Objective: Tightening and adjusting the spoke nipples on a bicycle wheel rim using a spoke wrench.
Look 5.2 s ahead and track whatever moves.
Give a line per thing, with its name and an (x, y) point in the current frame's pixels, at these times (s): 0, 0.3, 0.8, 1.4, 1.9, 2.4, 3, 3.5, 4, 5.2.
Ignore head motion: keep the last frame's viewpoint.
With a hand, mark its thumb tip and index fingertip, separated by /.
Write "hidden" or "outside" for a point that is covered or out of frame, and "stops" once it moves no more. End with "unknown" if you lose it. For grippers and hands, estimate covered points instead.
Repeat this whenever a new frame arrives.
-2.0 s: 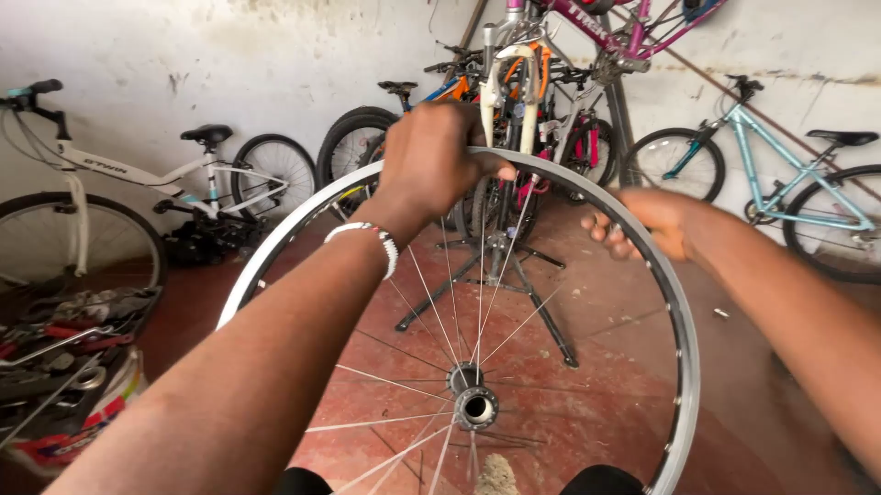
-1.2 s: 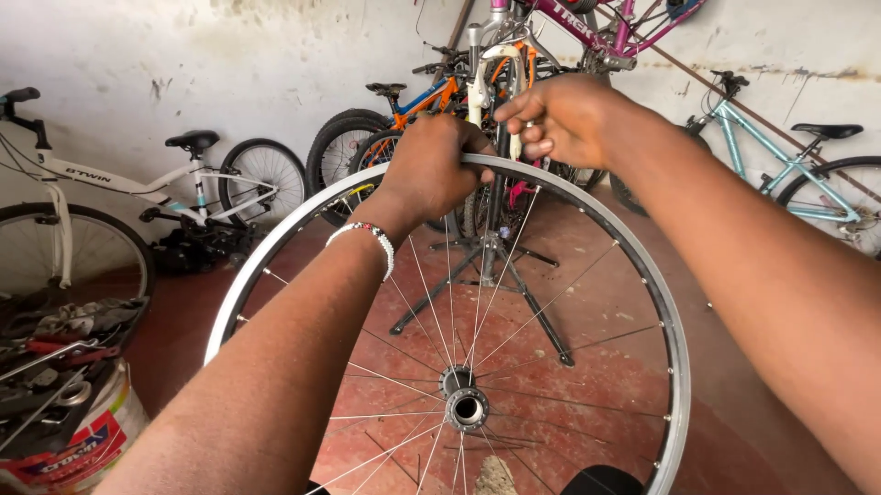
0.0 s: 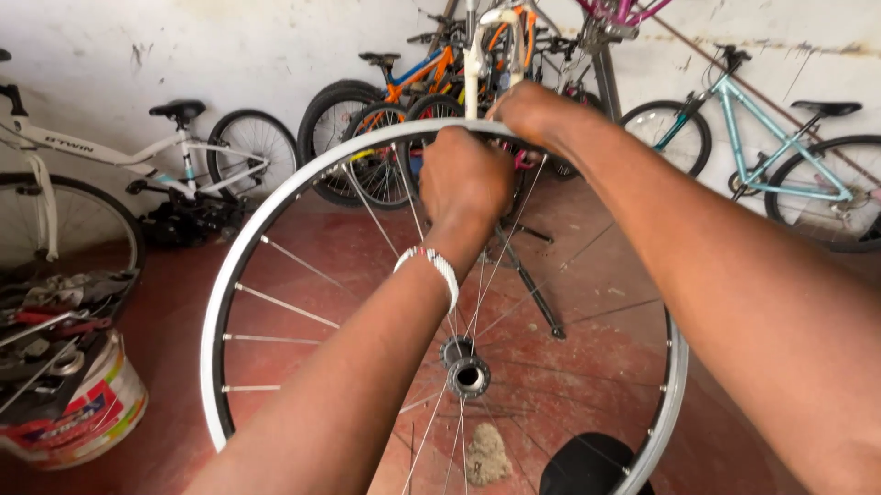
left hand: (489, 147)/(485, 159) (497, 152)/(502, 152) (488, 143)/(487, 163) (499, 148)/(497, 161) (499, 149)/(503, 164) (495, 148)/(498, 163) (505, 148)/(501, 167) (491, 143)/(490, 159) (492, 140)/(498, 151) (500, 136)/(496, 123)
right hand: (504, 113)/(486, 128) (505, 113)/(493, 129) (501, 115)/(492, 135) (504, 118)/(490, 133) (508, 109)/(492, 129) (511, 113)/(493, 129) (512, 115)/(491, 132) (508, 114)/(489, 133) (505, 109)/(492, 121) (511, 115)/(507, 128)

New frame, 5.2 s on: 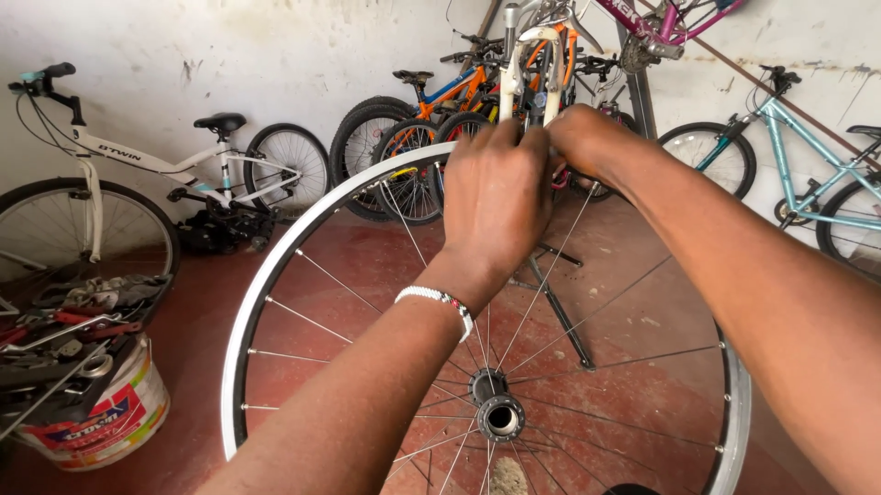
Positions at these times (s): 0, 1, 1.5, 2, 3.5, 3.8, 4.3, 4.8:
left hand: (541, 164)/(537, 150) (532, 163)/(509, 109) (535, 166)/(515, 121) (544, 167)/(518, 130) (545, 172)/(529, 156) (555, 170)/(531, 151) (480, 153)/(454, 163) (519, 160)/(496, 154)
right hand: (548, 139)/(543, 152) (570, 155)/(546, 149) (568, 155)/(546, 150) (609, 127)/(594, 117) (585, 139)/(582, 141) (572, 107)/(544, 118) (500, 143)/(505, 158) (556, 177)/(554, 182)

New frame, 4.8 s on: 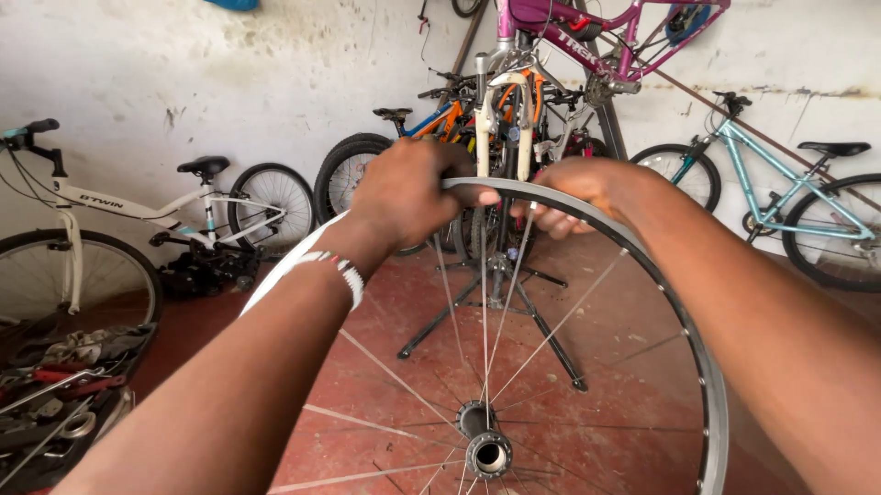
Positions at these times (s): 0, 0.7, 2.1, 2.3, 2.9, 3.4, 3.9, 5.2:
left hand: (487, 193)/(466, 187) (533, 197)/(510, 204) (510, 205)/(519, 225) (510, 212)/(531, 221) (517, 191)/(508, 214) (510, 207)/(530, 222) (517, 208)/(519, 214) (517, 205)/(518, 223)
right hand: (527, 203)/(525, 208) (541, 136)/(528, 151) (497, 176)/(511, 178) (498, 176)/(513, 172) (512, 169)/(518, 176) (516, 171)/(518, 179) (518, 173)/(506, 189) (508, 169)/(515, 175)

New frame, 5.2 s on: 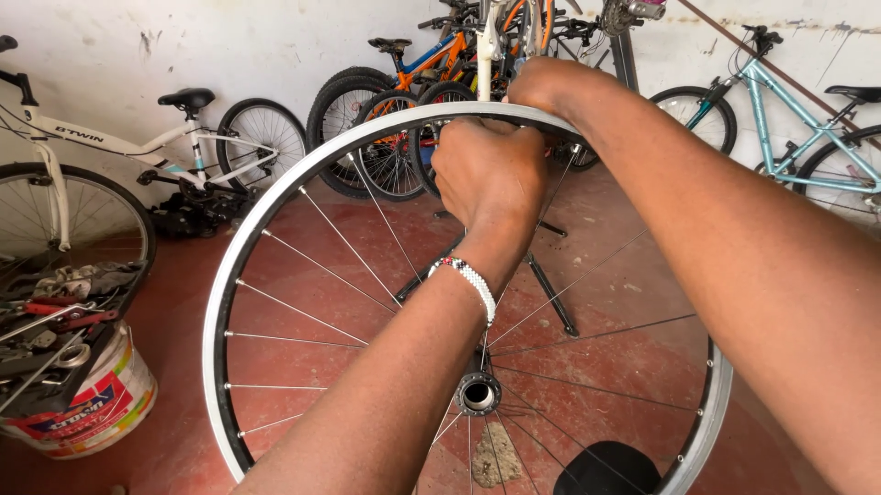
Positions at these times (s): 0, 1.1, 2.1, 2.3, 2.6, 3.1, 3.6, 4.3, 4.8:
left hand: (526, 136)/(525, 156) (487, 130)/(483, 140) (506, 122)/(496, 105) (543, 98)/(513, 85) (504, 129)/(499, 114) (517, 139)/(505, 110) (524, 135)/(498, 91) (515, 133)/(489, 67) (525, 137)/(498, 100)
right hand: (516, 104)/(523, 112) (516, 113)/(510, 133) (520, 105)/(523, 118) (518, 114)/(511, 123) (503, 119)/(504, 139) (508, 108)/(514, 133) (526, 77)/(517, 96) (543, 116)/(510, 113) (550, 120)/(527, 115)

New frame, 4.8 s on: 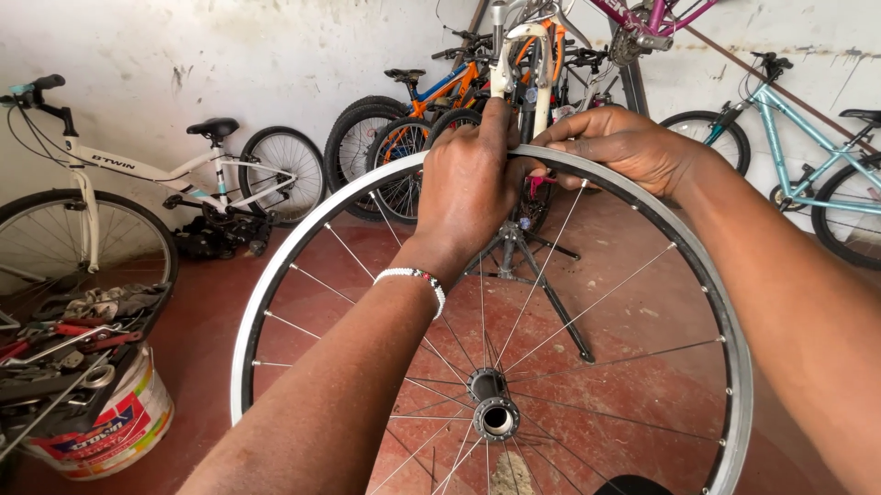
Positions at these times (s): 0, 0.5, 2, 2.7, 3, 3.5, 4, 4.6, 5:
left hand: (534, 168)/(509, 135) (533, 168)/(503, 139) (521, 156)/(526, 144) (539, 165)/(508, 146) (507, 182)/(502, 140) (428, 164)/(400, 161) (582, 172)/(559, 159) (552, 167)/(549, 138) (547, 166)/(536, 152)
right hand: (558, 152)/(536, 146) (540, 146)/(528, 149) (599, 192)/(615, 215) (528, 104)/(548, 148) (531, 121)/(553, 155) (537, 130)/(602, 155) (661, 216)/(673, 229) (509, 72)/(533, 109) (529, 131)/(543, 132)

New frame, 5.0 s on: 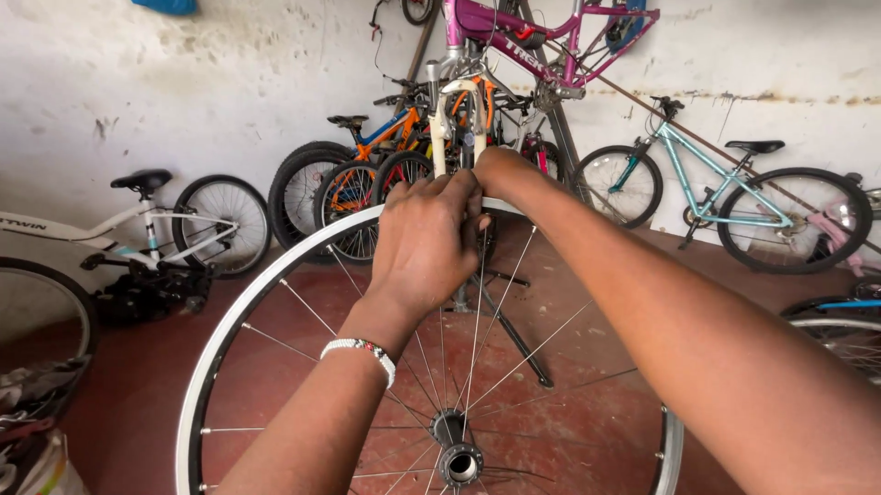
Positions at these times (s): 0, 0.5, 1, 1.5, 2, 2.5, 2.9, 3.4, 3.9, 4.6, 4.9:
left hand: (481, 220)/(470, 209) (490, 228)/(476, 248) (483, 225)/(478, 235) (480, 225)/(487, 236) (476, 227)/(480, 232) (467, 223)/(471, 227) (482, 230)/(495, 245) (471, 227)/(474, 235) (488, 227)/(488, 232) stops
right hand: (471, 179)/(484, 179) (445, 196)/(473, 188) (436, 192)/(453, 199) (440, 191)/(457, 197) (445, 195)/(458, 200) (445, 193)/(460, 192) (443, 197)/(459, 200) (446, 198)/(455, 204) (451, 192)/(460, 206) (446, 192)/(458, 198) (443, 195)/(461, 198)

